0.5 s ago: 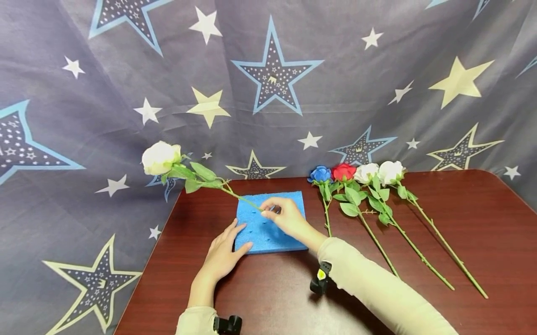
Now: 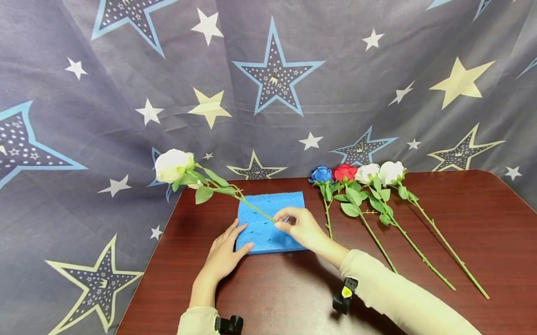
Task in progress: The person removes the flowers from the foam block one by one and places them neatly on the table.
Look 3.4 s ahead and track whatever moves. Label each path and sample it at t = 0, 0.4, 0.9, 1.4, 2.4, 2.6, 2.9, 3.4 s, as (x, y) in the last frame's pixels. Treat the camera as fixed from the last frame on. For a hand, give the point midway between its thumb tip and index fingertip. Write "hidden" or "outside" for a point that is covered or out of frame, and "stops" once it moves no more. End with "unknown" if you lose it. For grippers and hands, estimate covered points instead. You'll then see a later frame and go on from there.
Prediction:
white rose with long leafy stem: (225, 190) (239, 188) (251, 191) (263, 195) (298, 207) (306, 209) (315, 209) (340, 213)
right hand: (269, 223) (282, 226) (298, 231) (311, 239) (345, 248) (353, 248) (364, 247) (388, 253)

